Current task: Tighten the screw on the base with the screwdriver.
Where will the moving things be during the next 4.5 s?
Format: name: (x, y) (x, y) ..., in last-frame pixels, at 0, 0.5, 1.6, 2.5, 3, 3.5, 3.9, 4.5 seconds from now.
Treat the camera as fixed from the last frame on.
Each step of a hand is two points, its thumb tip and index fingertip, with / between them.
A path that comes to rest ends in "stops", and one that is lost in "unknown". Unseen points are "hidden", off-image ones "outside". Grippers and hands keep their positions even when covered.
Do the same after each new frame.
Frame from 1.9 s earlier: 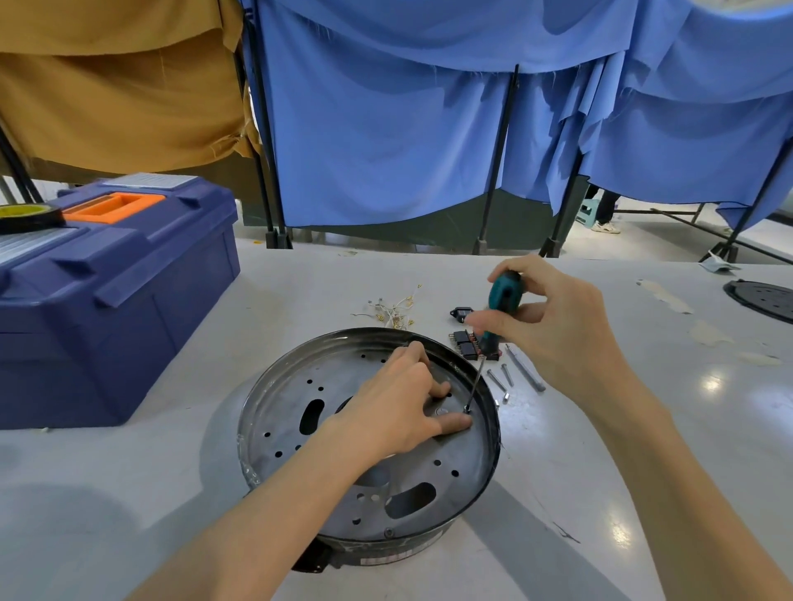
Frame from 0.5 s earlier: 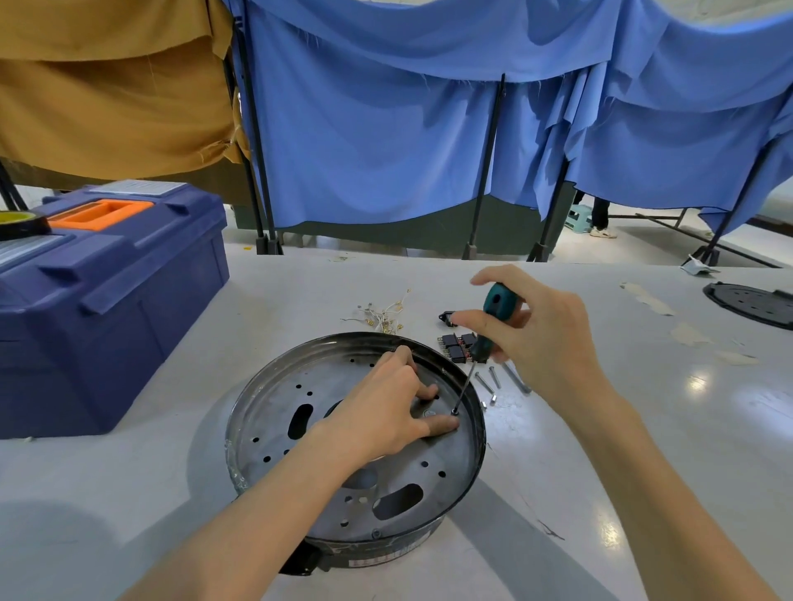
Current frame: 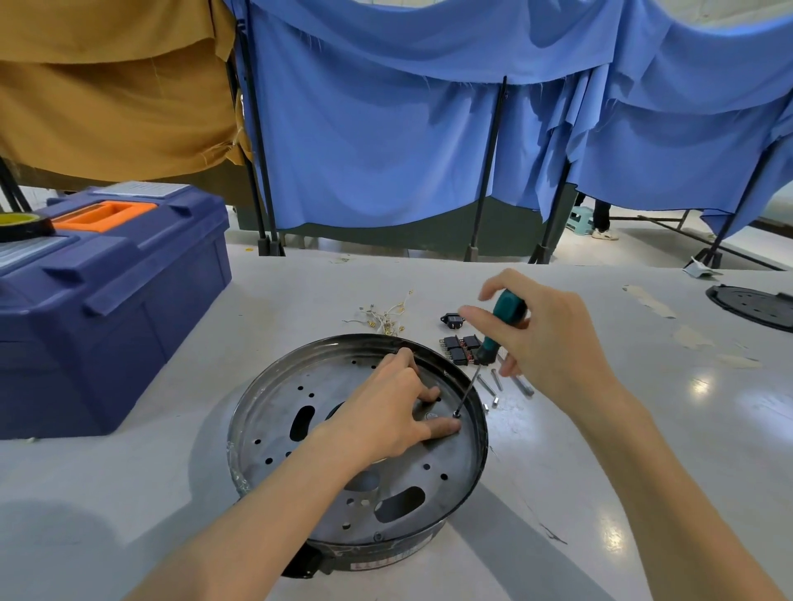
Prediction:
teal-handled screwdriver: (496, 335) (497, 334) (472, 348) (483, 362) (486, 314) (510, 335) (483, 333) (473, 332)
left hand: (461, 420)/(439, 385) (474, 389)/(464, 349) (476, 383)/(468, 387) (476, 386)/(476, 393) (455, 388)/(459, 397) (499, 378)/(495, 363) (482, 355)/(492, 366) (465, 343)/(483, 360)
right hand: (462, 304)/(478, 296) (450, 308)/(508, 323) (513, 249)/(470, 312) (523, 260)/(499, 313) (444, 256)/(477, 312) (542, 264)/(502, 325) (464, 234)/(466, 307) (441, 243)/(482, 307)

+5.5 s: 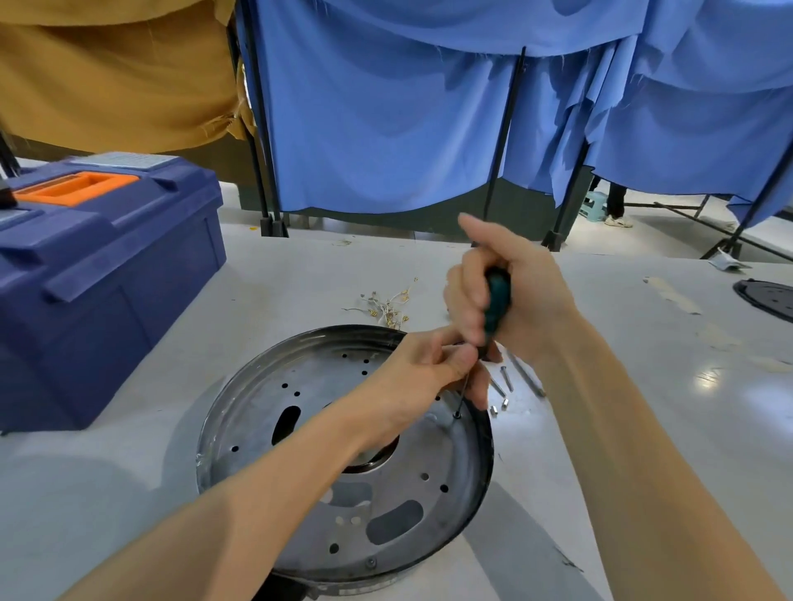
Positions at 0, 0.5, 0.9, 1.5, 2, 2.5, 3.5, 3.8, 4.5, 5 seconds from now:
teal-handled screwdriver: (489, 325) (496, 337) (500, 333) (490, 333) (490, 332) (494, 334) (483, 330) (486, 342) (485, 335) (484, 331)
left hand: (470, 347)/(493, 362) (478, 336)/(502, 365) (491, 357)/(505, 361) (477, 335)/(494, 359) (478, 339)/(499, 362) (479, 335)/(502, 346) (479, 349)/(499, 359) (486, 349)/(500, 352) (480, 346)/(496, 354) (477, 347)/(500, 361)
right hand: (456, 226)/(478, 300) (477, 211)/(499, 295) (517, 240)/(518, 287) (478, 234)/(485, 293) (486, 228)/(481, 296) (521, 231)/(485, 305) (492, 229)/(478, 301) (503, 225)/(503, 296) (498, 223)/(485, 293) (474, 220)/(491, 294)

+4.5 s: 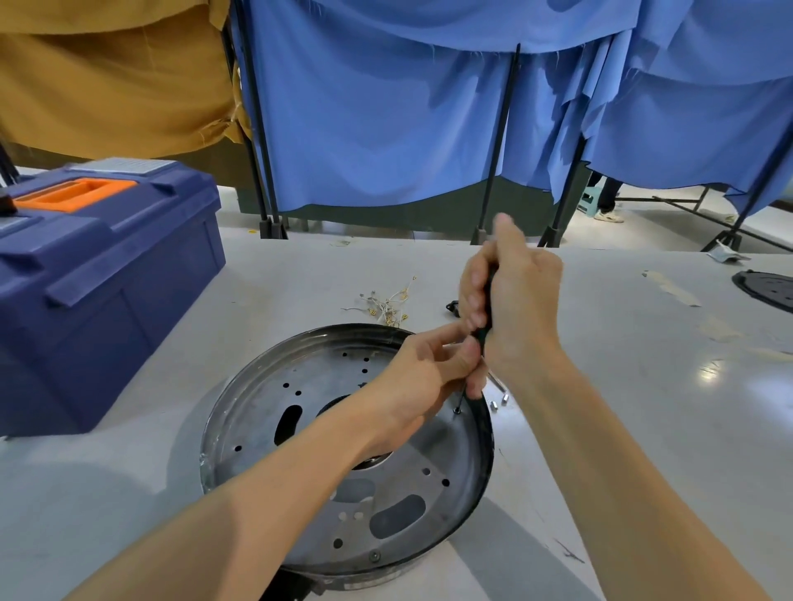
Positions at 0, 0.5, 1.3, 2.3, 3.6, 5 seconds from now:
teal-handled screwdriver: (482, 330) (481, 326) (468, 379) (466, 389) (487, 327) (462, 392)
left hand: (477, 341)/(494, 349) (475, 343)/(497, 355) (479, 340)/(502, 348) (486, 341)/(508, 341) (470, 339)/(496, 358) (477, 356)/(495, 344)
right hand: (492, 219)/(481, 288) (469, 216)/(487, 289) (512, 230)/(482, 298) (518, 228)/(489, 298) (471, 214)/(480, 292) (504, 230)/(463, 299)

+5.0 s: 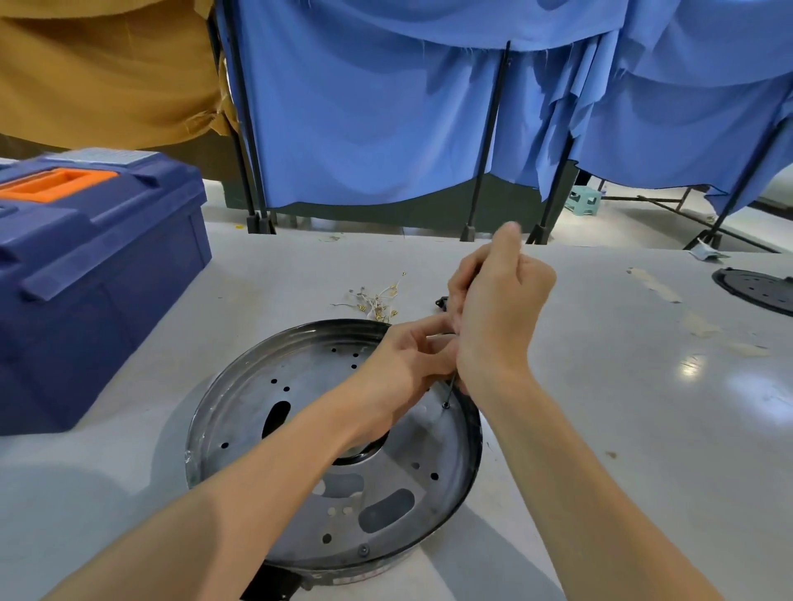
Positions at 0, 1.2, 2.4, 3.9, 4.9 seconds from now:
teal-handled screwdriver: (451, 387) (468, 329) (464, 329) (480, 321) (450, 389)
left hand: (465, 351)/(483, 339) (460, 332)/(481, 349) (457, 338)/(479, 337) (468, 338)/(488, 349) (464, 345)/(485, 341)
right hand: (492, 225)/(452, 294) (433, 209)/(477, 285) (461, 210)/(473, 285) (449, 211)/(484, 293) (477, 220)/(461, 295)

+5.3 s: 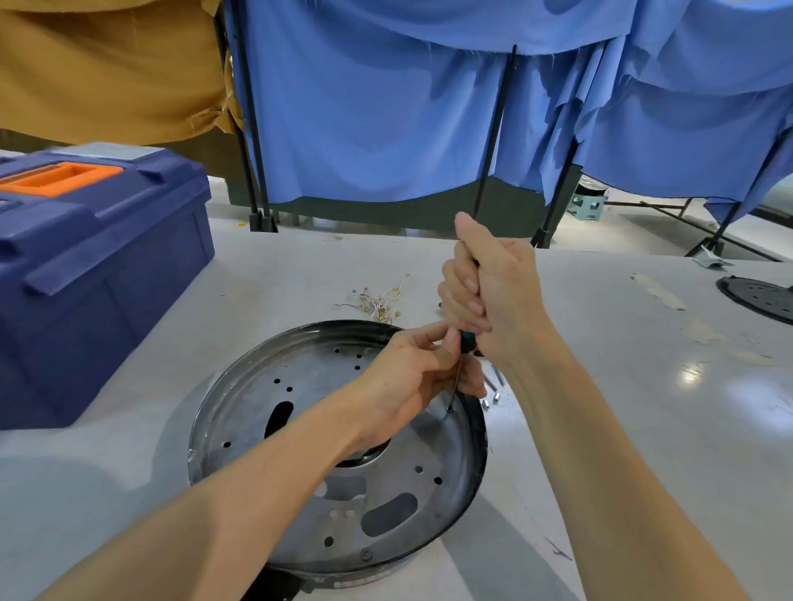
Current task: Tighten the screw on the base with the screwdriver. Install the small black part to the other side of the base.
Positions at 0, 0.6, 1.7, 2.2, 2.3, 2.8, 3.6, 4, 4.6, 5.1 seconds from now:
teal-handled screwdriver: (468, 335) (470, 333) (467, 340) (472, 343) (477, 337) (488, 338) (458, 393) (557, 356) (534, 399) (532, 376)
round black metal cooker base: (337, 451) (337, 451) (337, 451) (337, 451) (337, 451) (337, 451) (337, 451) (347, 441) (352, 444) (354, 447)
small silver screw: (450, 410) (450, 411) (450, 409) (449, 409) (450, 409) (450, 408) (451, 410) (481, 461) stops
left hand: (461, 336)/(484, 347) (462, 335)/(486, 345) (459, 355)/(483, 370) (468, 359)/(489, 336) (476, 353)/(490, 338) (482, 345)/(500, 346) (467, 343)/(488, 348) (377, 321)/(374, 288) (345, 320)/(339, 323) (333, 325)/(339, 325)
right hand: (453, 222)/(477, 290) (450, 219)/(483, 283) (426, 232)/(484, 306) (536, 223)/(480, 290) (523, 228)/(483, 295) (538, 232)/(515, 293) (537, 233)/(484, 305) (466, 266)/(492, 311) (456, 369)/(481, 377) (488, 365)/(502, 365)

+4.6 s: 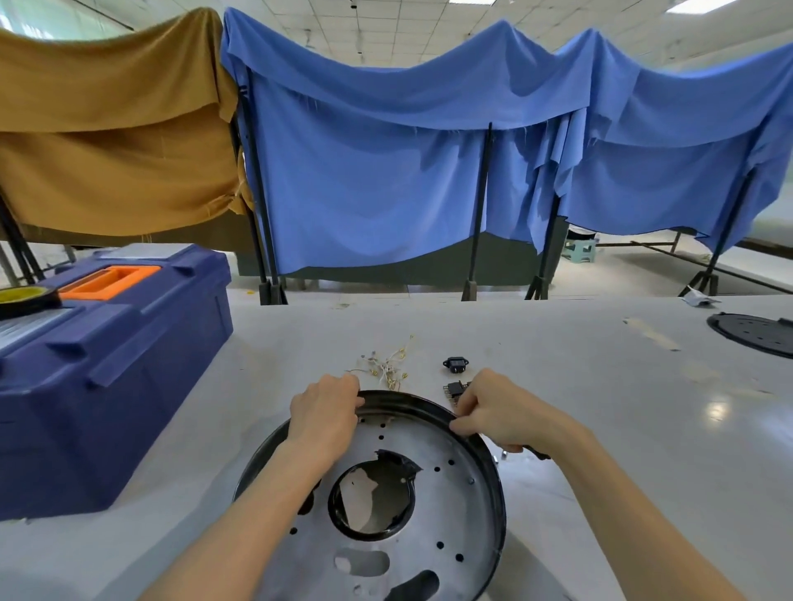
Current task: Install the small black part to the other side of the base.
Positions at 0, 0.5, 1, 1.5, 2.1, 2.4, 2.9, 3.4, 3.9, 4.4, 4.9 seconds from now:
teal-handled screwdriver: (535, 451) (535, 428) (544, 434) (488, 411) hidden hidden hidden hidden hidden hidden (499, 459)
round black metal cooker base: (369, 508) (371, 512) (374, 518) (381, 526) (380, 526) (381, 527) (382, 527) (382, 526) (382, 526) (369, 511) (332, 502)
small silver screw: hidden (501, 436) (498, 424) (412, 375) (389, 423) (382, 431) hidden hidden hidden hidden hidden
left hand: (356, 387)/(350, 390) (345, 392)/(350, 392) (356, 394)/(365, 390) (402, 397)/(406, 371) (387, 409)/(389, 407) (374, 410)/(383, 414) (381, 408)/(392, 401) (384, 412)/(387, 409) (368, 418)/(387, 413) (388, 427)/(392, 420) (416, 456)/(414, 442)
right hand: (461, 427)/(484, 434) (493, 420)/(506, 419) (488, 414)/(497, 420) (418, 379)/(411, 369) (409, 409)/(418, 404) (410, 414)/(421, 419) (410, 414)/(421, 419) (410, 413)/(423, 419) (410, 411)/(422, 418) (439, 408)/(431, 398) (439, 420)/(421, 391)

